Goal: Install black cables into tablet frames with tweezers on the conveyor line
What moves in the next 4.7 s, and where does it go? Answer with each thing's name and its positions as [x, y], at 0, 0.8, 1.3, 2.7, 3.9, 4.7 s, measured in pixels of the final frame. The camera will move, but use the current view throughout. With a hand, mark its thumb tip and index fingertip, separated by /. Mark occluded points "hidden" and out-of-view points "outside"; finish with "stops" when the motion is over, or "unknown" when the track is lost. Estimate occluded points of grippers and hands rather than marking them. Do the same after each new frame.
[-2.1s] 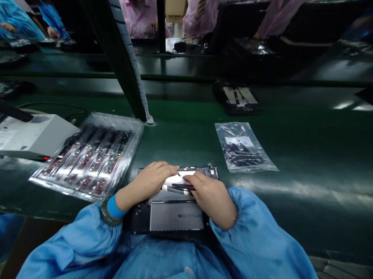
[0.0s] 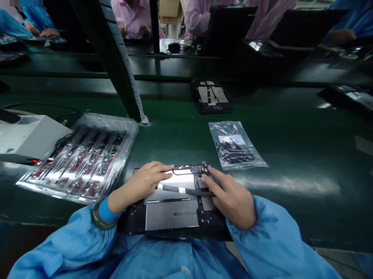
black tablet frame with silver panels: [172, 201] [156, 184] [138, 166] [176, 196] [95, 94] [95, 94]
black tweezers: [202, 193] [224, 207] [229, 210] [240, 184] hidden [182, 150]
right hand: [213, 184]/[205, 176] [214, 202]/[209, 184] [214, 211]/[205, 205] [229, 186]/[215, 180] unknown

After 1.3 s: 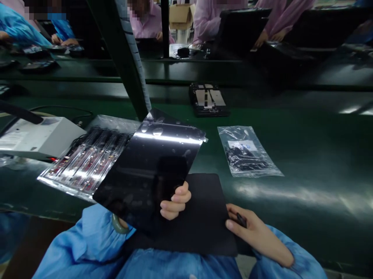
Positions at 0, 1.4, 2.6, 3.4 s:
black tablet frame with silver panels: [150, 170] [184, 201] [109, 98] [109, 98]
black tweezers: [240, 220] [251, 192] hidden [190, 154]
left hand: [184, 187]/[177, 193] [172, 165]/[168, 159] [72, 160]/[71, 158] [64, 154]/[69, 157]
right hand: [223, 220]/[212, 212] [240, 194]/[224, 187] unknown

